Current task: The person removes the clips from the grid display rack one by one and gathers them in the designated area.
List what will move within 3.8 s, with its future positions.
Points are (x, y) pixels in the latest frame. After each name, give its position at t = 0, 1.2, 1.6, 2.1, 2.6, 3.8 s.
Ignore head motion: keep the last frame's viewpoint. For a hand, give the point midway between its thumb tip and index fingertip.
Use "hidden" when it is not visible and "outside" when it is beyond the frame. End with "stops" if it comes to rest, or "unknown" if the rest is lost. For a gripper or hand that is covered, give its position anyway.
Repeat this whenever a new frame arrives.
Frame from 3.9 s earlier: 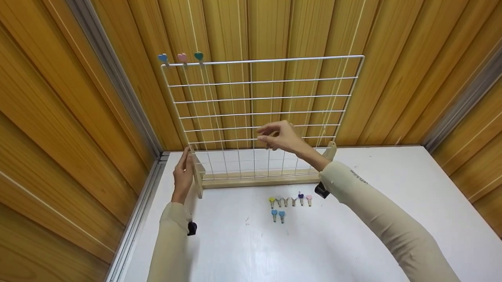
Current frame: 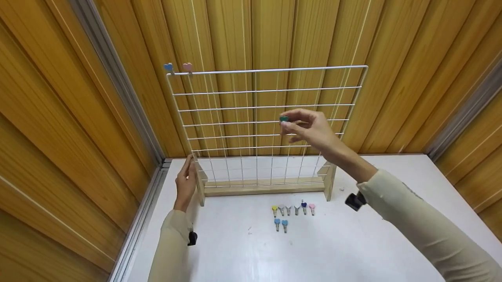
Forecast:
green heart clip: (284, 121) (303, 200) (298, 220) (297, 224) stops
right hand: (285, 124) (306, 205) (300, 224) (301, 227) (299, 226) (263, 174)

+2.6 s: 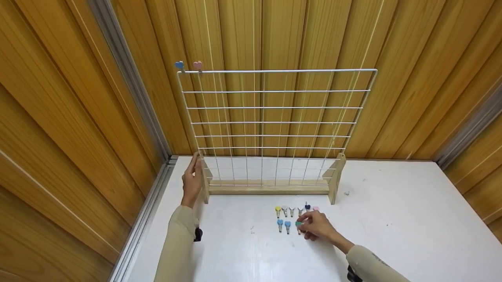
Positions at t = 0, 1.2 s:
right hand: (302, 227) (267, 174)

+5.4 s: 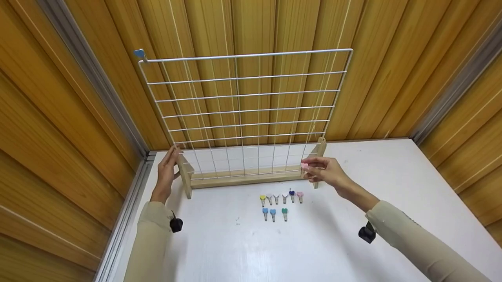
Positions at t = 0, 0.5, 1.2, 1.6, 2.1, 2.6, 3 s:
pink heart clip: (304, 168) (297, 207) (296, 211) stops
right hand: (306, 169) (298, 207) (298, 211) (300, 208) (283, 169) (227, 106) (200, 79)

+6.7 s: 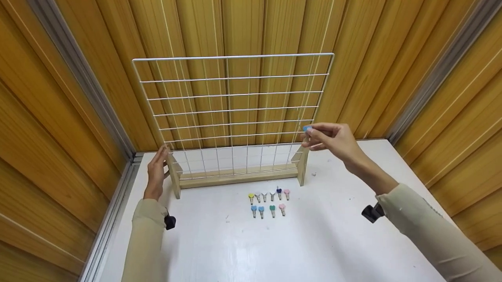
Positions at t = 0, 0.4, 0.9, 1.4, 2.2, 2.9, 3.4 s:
light blue heart clip: (307, 131) (308, 145) (304, 172) (302, 194) (291, 205) stops
right hand: (310, 133) (311, 147) (307, 172) (304, 195) (293, 207) stops

